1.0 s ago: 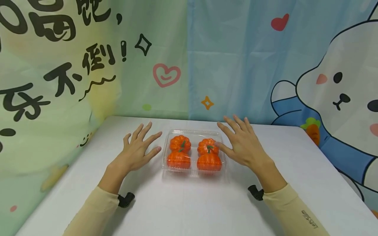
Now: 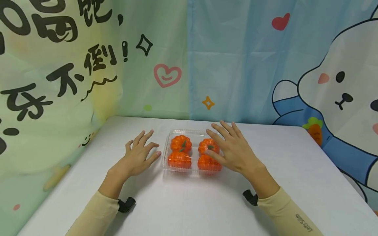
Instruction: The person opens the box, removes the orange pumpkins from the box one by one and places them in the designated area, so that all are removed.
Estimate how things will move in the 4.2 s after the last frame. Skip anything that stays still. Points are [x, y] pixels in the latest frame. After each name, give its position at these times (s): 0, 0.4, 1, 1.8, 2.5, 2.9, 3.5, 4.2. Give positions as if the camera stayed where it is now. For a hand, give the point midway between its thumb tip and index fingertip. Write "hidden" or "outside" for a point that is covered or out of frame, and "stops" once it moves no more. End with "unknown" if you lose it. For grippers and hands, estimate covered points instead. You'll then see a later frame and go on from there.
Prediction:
left hand: [165, 150] [165, 154] [166, 157] [166, 159] [166, 160] stops
right hand: [211, 140] [205, 144] [199, 147] [190, 155] [186, 162] [186, 166] [188, 166] [184, 163]

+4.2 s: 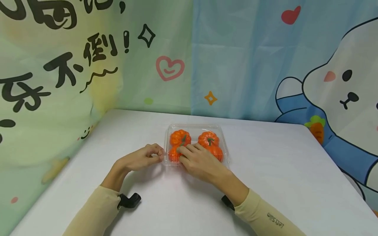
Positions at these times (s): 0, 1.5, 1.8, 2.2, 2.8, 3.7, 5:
clear plastic clamshell box: [195, 146] [197, 145] [202, 146] [203, 149] [201, 147] [196, 145] [197, 146]
right hand: [186, 159] [183, 156] [182, 156] [184, 151] [192, 152] [220, 154] [221, 156]

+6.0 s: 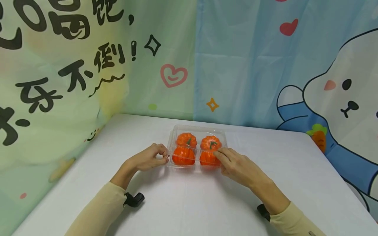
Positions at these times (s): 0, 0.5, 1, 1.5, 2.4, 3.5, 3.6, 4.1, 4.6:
left hand: [171, 160] [171, 160] [168, 159] [169, 159] [167, 161] [164, 165] stops
right hand: [222, 158] [223, 157] [229, 152] [231, 142] [233, 125] [224, 132] [224, 133] [222, 135] [222, 137]

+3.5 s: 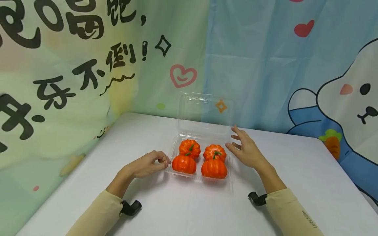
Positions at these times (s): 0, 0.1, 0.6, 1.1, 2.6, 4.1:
right hand: [233, 134] [232, 135] [231, 137] [231, 139] [231, 142] [228, 145]

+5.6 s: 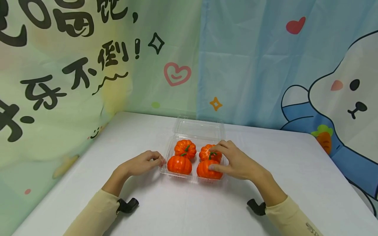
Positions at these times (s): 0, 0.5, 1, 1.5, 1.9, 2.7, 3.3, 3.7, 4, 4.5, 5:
small orange pumpkin: [209, 170] [209, 170] [207, 169] [206, 166] [206, 162] [209, 154] [216, 148] [224, 145] [231, 144] [238, 143] [245, 143]
right hand: [213, 159] [210, 166] [209, 168] [210, 162] [210, 160] [213, 157] [222, 149] [229, 146] [236, 144] [242, 144] [250, 144]

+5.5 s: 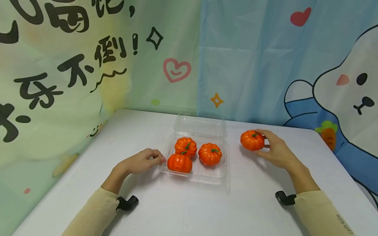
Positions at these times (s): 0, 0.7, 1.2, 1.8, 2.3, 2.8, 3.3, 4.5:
small orange pumpkin: [252, 140] [247, 146] [243, 148] stops
right hand: [257, 141] [252, 146] [248, 145] [246, 142] [241, 139] [235, 140] [228, 144] [216, 150]

